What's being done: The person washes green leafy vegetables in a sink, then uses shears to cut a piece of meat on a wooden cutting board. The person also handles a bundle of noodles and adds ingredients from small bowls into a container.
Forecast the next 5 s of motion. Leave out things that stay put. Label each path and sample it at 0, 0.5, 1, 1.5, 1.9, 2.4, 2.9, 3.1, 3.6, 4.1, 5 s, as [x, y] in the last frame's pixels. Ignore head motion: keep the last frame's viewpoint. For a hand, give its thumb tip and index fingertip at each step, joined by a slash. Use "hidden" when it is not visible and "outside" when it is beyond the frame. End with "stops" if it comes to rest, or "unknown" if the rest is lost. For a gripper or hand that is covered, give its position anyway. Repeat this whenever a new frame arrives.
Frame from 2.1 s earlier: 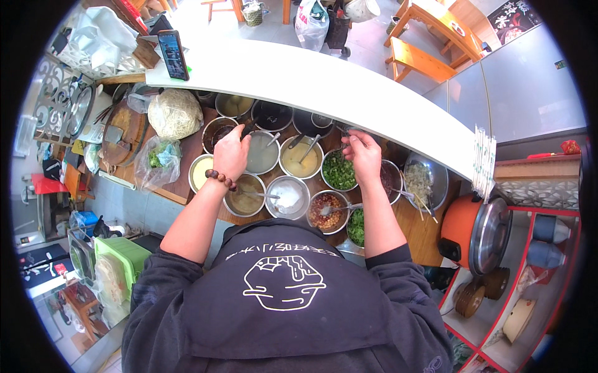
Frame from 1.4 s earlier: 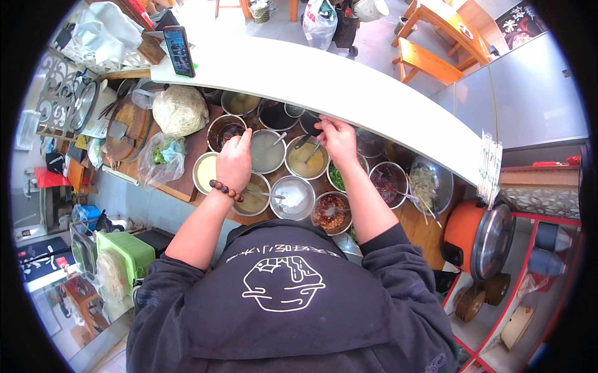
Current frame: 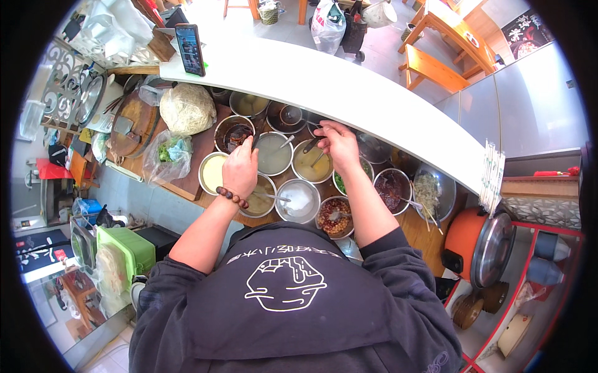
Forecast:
small metal ladle: [315, 126] [330, 120] [338, 120] [330, 126] [333, 116] [186, 145] [184, 158] [184, 163] [205, 112] [80, 166] [71, 235]
black-handled sauce ladle: [268, 129] [277, 135] [285, 142] [284, 142] [284, 142] hidden hidden hidden hidden hidden hidden
left hand: [256, 151]/[251, 137] [280, 143]/[272, 134] [281, 164]/[278, 142] [256, 180]/[252, 160] [206, 176]/[204, 167] [162, 174]/[152, 171] [173, 178]/[172, 174] [173, 178]/[173, 173] [153, 181]/[160, 179] [101, 211]/[104, 210] [91, 247]/[96, 246]
right hand: [325, 127]/[321, 124] [359, 135]/[355, 132] [358, 137]/[355, 132] [358, 139]/[353, 135] [364, 137]/[359, 132] [200, 159]/[197, 154] [185, 193]/[175, 182] [183, 196]/[175, 179] [185, 124]/[186, 122] [66, 163]/[67, 164] [61, 223]/[64, 225]

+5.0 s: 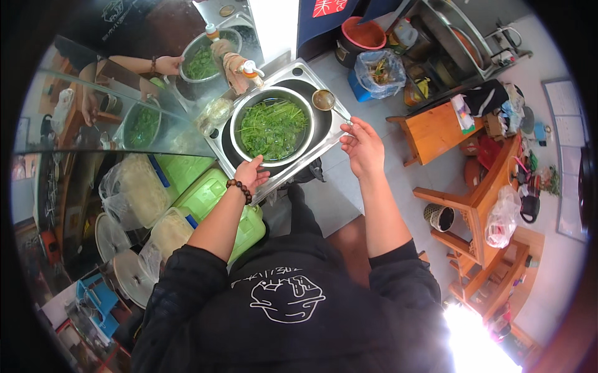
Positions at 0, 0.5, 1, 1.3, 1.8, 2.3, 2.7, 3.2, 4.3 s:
small metal ladle: [324, 101] [322, 95] [280, 113] [278, 131] [274, 138] [274, 138] [274, 138] [278, 125] [276, 128]
steel basin of leafy greens: [273, 127] [271, 139] [244, 198] [229, 214] [221, 214] [220, 213] [219, 209] stops
left hand: [261, 156]/[260, 162] [254, 175]/[257, 179] [235, 235]/[237, 235] [232, 249]/[233, 245] [230, 248]/[230, 246] [228, 250]/[229, 249] [228, 247]/[229, 245] stops
right hand: [356, 124]/[351, 118] [346, 111]/[342, 106] [286, 103]/[285, 102] [283, 110]/[283, 107] [266, 74]/[259, 65] [291, 112]/[286, 109] [295, 112]/[297, 115] [293, 130]/[294, 131] [295, 135]/[296, 136]

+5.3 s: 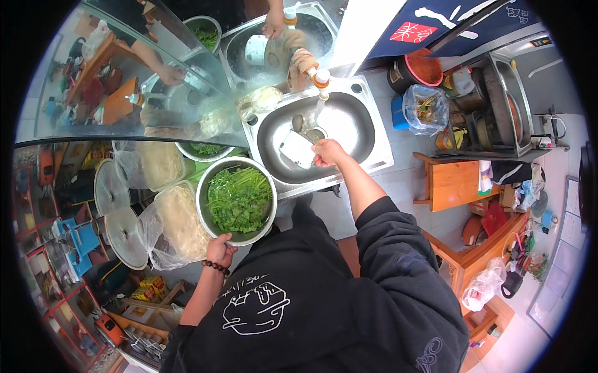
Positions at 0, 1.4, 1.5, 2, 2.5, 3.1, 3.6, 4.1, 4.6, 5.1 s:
small metal ladle: [312, 137] [299, 60] [296, 60] [320, 42] [359, 134] [369, 128] [351, 138] [363, 133] [151, 231] [175, 291]
steel basin of leafy greens: [237, 200] [237, 201] [237, 200] [242, 203] [282, 180] [304, 139] stops
white enamel mug: [300, 148] [310, 137] [310, 137] [310, 137] [310, 137] hidden hidden hidden hidden hidden
left hand: [228, 233]/[229, 233] [230, 231]/[231, 230] [230, 231]/[230, 230] [231, 232]/[232, 231] [257, 209]/[259, 211] [281, 164]/[281, 168] [284, 175]/[280, 172] [257, 231]/[259, 222] [195, 273]/[194, 264] [177, 324]/[177, 320]
right hand: [310, 148]/[313, 153] [336, 88]/[348, 90] [333, 88]/[346, 91] [334, 85]/[341, 96] [361, 156]/[356, 163] [373, 161]/[374, 161] [364, 170]/[367, 171] [376, 166]/[373, 167] [185, 248]/[186, 244] [174, 285]/[177, 283]

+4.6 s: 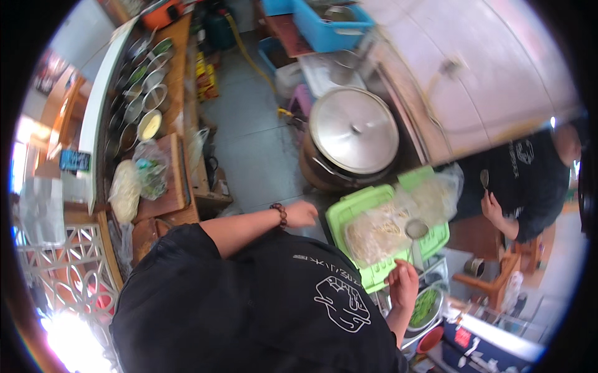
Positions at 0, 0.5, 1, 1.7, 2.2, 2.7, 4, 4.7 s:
small metal ladle: [416, 230] [240, 154] hidden hidden hidden hidden hidden hidden
clear plastic bag of vegetable scraps: [150, 170] [150, 170] [150, 170] [150, 170] [146, 179] [140, 179] [287, 361] outside
left hand: [312, 224]/[314, 215] [218, 175]/[218, 169] [198, 204]/[199, 203] [178, 205]/[169, 207] [173, 183]/[145, 198] [159, 186]/[150, 192] [286, 329]/[297, 357] outside
right hand: [401, 267]/[395, 260] [259, 161]/[260, 164] [225, 184]/[226, 185] [201, 148]/[202, 151] [157, 176]/[156, 179] [152, 175]/[151, 182] [282, 353]/[286, 353] outside

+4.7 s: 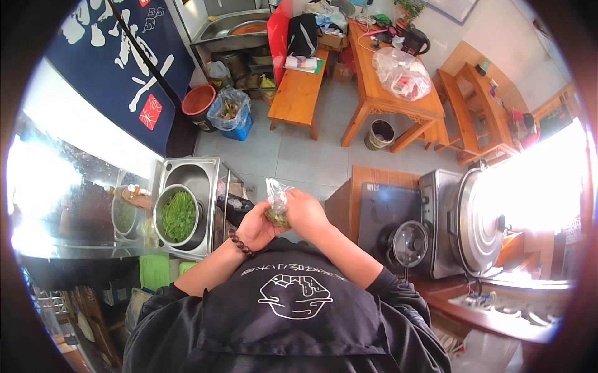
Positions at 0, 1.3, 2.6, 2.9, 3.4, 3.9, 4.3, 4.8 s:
beige wiping cloth: [372, 350] [372, 350] outside outside outside outside outside outside
left hand: [271, 201]/[285, 200] [272, 179]/[273, 176] [353, 290]/[353, 283] [325, 311]/[325, 304] [331, 342]/[331, 336] [317, 371]/[316, 365] outside outside
right hand: [287, 208]/[286, 201] [331, 266]/[333, 265] outside outside outside outside outside outside

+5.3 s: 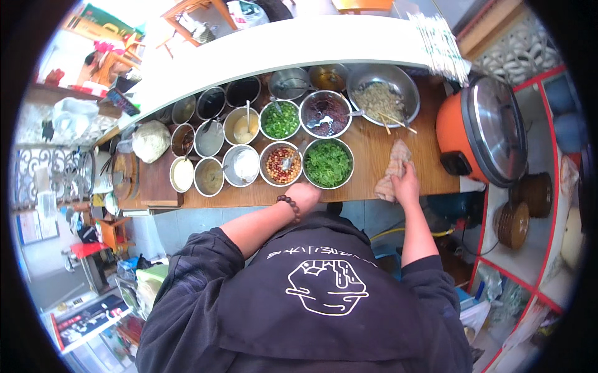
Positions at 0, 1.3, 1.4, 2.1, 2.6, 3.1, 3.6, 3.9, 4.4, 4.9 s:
beige wiping cloth: [393, 171] [413, 154] [403, 148] [435, 185] [421, 140] [408, 148] stops
left hand: [312, 198]/[311, 195] [303, 182]/[306, 173] [303, 184]/[306, 175] [295, 193]/[298, 185] [279, 218]/[291, 216] [267, 223]/[270, 221] [257, 243]/[256, 242] [243, 251]/[244, 250] [240, 266]/[242, 265] [230, 257]/[231, 256]
right hand: [393, 176]/[404, 162] [405, 151]/[406, 147] [397, 142]/[395, 140] [423, 177]/[424, 177] [401, 157]/[396, 151] [390, 195]/[387, 193] [363, 237]/[364, 238] [357, 227]/[359, 229] [344, 225]/[347, 226] [351, 231]/[355, 231]

